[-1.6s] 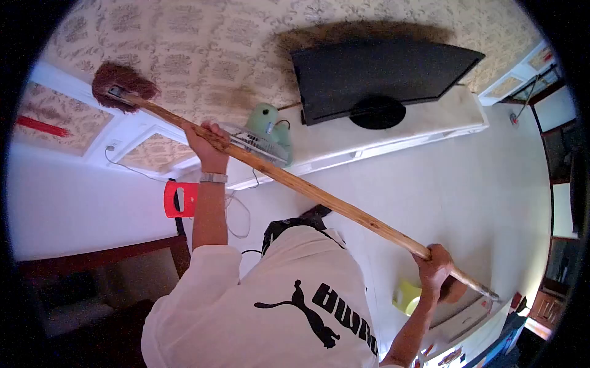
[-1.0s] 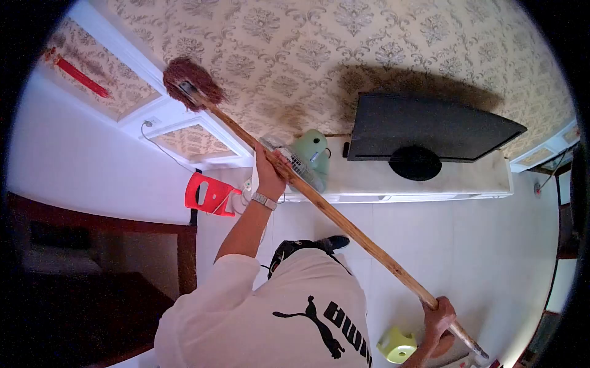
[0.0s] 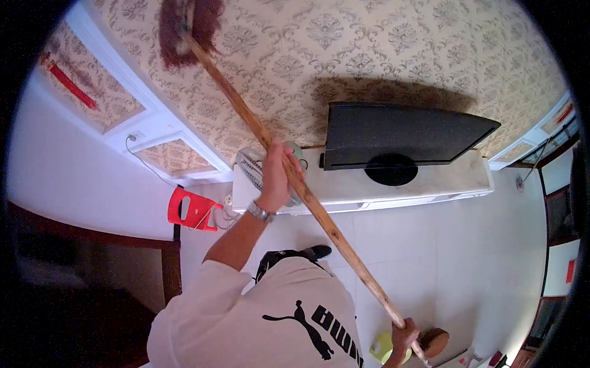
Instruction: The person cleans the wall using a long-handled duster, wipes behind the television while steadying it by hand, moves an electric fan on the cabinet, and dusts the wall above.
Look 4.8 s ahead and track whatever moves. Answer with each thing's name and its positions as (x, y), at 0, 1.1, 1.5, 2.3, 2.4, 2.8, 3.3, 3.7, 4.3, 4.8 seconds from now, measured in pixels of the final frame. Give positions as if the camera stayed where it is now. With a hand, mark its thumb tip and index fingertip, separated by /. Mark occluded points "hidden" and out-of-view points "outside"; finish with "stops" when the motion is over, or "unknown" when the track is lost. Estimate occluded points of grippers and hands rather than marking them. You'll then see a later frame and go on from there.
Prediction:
long wooden-handled duster with dark red head: (295, 179) (284, 159) (303, 163) (423, 167) (441, 159) (346, 161) (262, 166) (298, 154) (275, 181) (260, 163)
left hand: (274, 140)/(289, 153) (310, 166)/(311, 183) (328, 174)/(329, 191) (438, 220)/(420, 229) (457, 209)/(437, 216) (357, 78)/(349, 79) (156, 59)/(181, 39) (191, 51)/(199, 16) (135, 81)/(161, 65) (135, 91)/(158, 77)
right hand: (396, 322)/(403, 325) (380, 338)/(383, 340) (376, 347)/(383, 348) (364, 349)/(371, 350) (364, 343)/(370, 344) (381, 316)/(385, 321) (404, 276)/(411, 285) (406, 276)/(412, 285) (402, 269)/(409, 278) (396, 256)/(404, 265)

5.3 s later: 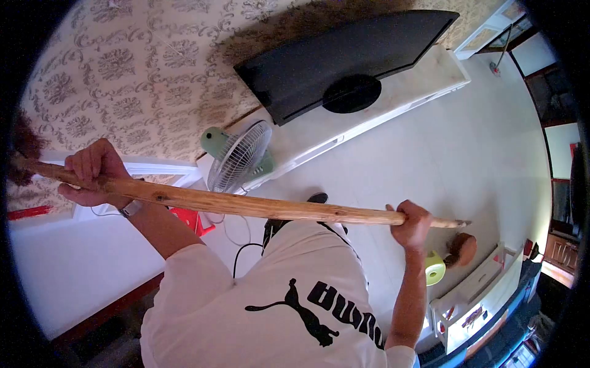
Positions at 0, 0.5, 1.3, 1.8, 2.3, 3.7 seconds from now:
long wooden-handled duster with dark red head: (184, 198) (197, 195) (221, 198) (225, 189) (221, 190) (211, 265)
left hand: (61, 192)/(72, 177) (74, 185)/(87, 165) (99, 173)/(114, 165) (118, 165)/(136, 159) (115, 167)/(130, 162) (140, 267)/(150, 256)
right hand: (389, 208)/(400, 216) (396, 207)/(407, 215) (441, 216)/(448, 227) (425, 215)/(432, 224) (455, 213)/(461, 225) (406, 234)/(414, 239)

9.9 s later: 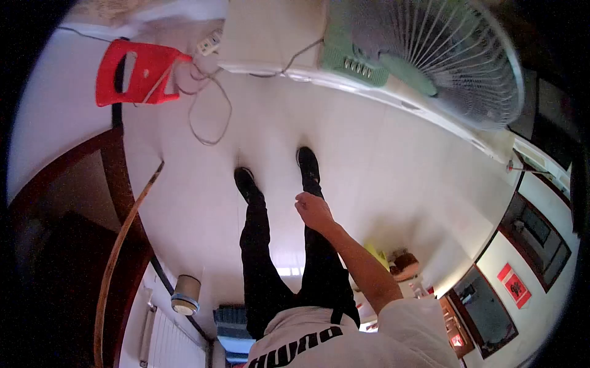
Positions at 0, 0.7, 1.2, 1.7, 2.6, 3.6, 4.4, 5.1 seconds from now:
long wooden-handled duster with dark red head: hidden hidden (82, 351) (120, 296) (184, 276) (189, 264) (197, 303) (182, 254)

